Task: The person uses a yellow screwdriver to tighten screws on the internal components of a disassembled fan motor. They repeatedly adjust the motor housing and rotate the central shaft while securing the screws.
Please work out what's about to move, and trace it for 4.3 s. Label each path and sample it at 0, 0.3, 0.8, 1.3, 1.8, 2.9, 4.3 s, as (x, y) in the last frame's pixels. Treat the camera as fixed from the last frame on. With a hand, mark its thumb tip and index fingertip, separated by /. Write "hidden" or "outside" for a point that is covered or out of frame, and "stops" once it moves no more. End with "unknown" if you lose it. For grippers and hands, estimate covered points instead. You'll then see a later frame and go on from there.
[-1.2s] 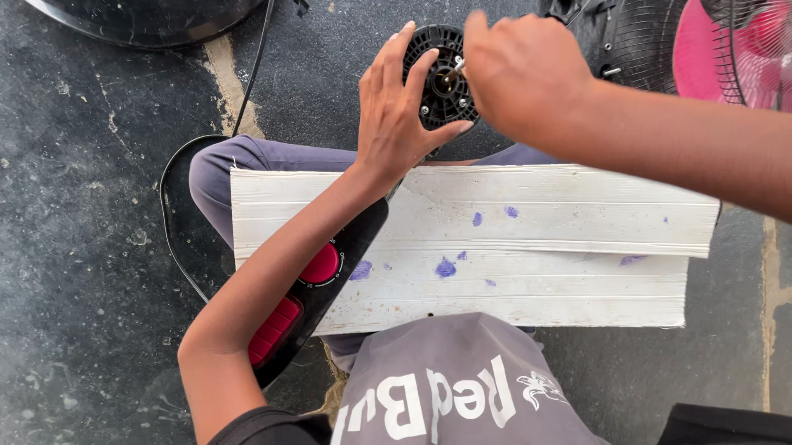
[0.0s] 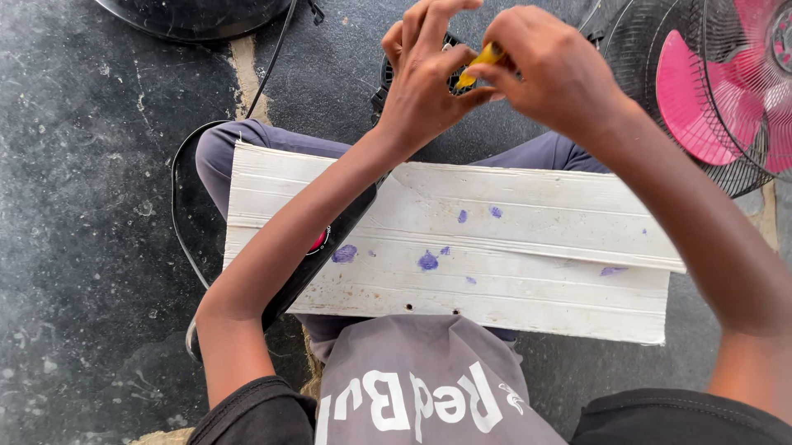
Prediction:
yellow screwdriver: (480, 63) (468, 69) (457, 66) (457, 48) (472, 44) (494, 39) (471, 52)
black fan motor housing: (428, 82) (428, 81) (425, 80) (444, 66) (437, 57) (432, 60) (429, 62)
left hand: (485, 80)/(469, 67) (483, 76)/(480, 56) (479, 77)/(466, 43) (464, 65)/(470, 23) (469, 72)/outside (481, 57)/(485, 34) (475, 73)/(475, 34)
right hand: (472, 66)/(493, 46) (475, 74)/(479, 52) (452, 80)/(465, 57) (456, 62)/(476, 38) (470, 58)/(479, 32) (485, 39)/(501, 13) (475, 64)/(501, 36)

